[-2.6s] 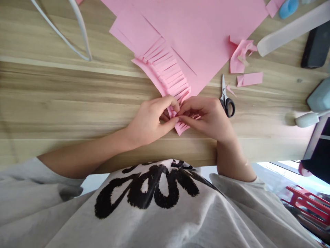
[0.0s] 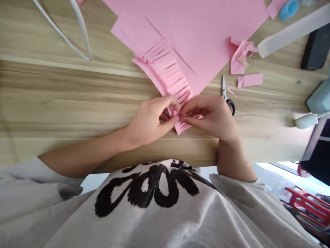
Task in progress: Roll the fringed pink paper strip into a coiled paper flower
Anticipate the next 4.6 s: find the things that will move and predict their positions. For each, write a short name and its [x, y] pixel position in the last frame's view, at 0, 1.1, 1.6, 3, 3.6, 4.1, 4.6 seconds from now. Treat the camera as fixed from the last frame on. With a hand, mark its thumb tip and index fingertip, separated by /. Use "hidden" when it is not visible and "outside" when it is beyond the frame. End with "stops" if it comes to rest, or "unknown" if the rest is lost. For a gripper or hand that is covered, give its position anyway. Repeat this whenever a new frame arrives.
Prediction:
right hand: [183, 119]/[182, 118] [184, 113]/[183, 113] [184, 111]/[183, 114] [183, 116]/[184, 116] stops

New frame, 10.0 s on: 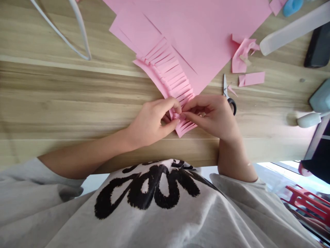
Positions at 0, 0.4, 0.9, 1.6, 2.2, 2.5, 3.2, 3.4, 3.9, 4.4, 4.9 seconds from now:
right hand: [184, 115]/[182, 116] [184, 115]/[183, 116] [185, 115]/[183, 117] [184, 115]/[182, 117] [185, 115]/[183, 117] [185, 116]/[183, 118] [188, 117]/[186, 119] [188, 115]/[183, 117] [189, 114]/[182, 114] [187, 118]/[185, 122] [189, 114]/[181, 115]

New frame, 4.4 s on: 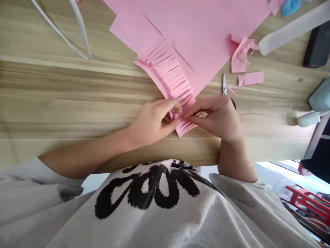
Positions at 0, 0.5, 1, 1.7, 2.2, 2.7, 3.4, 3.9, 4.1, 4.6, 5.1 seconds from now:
right hand: [187, 118]/[185, 121] [189, 113]/[181, 115] [186, 117]/[184, 120] [186, 117]/[184, 120] [185, 117]/[183, 118] [187, 111]/[185, 113] stops

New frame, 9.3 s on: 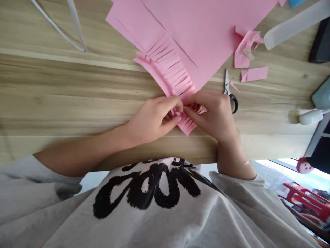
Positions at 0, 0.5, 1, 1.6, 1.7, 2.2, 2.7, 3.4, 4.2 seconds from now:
left hand: [177, 117]/[179, 116] [178, 117]/[179, 115] [178, 117]/[180, 116] [178, 117]/[179, 115] [178, 117]/[179, 116] [177, 119]/[176, 120] [177, 122]/[174, 122] [178, 123]/[177, 121] [177, 122]/[177, 121]

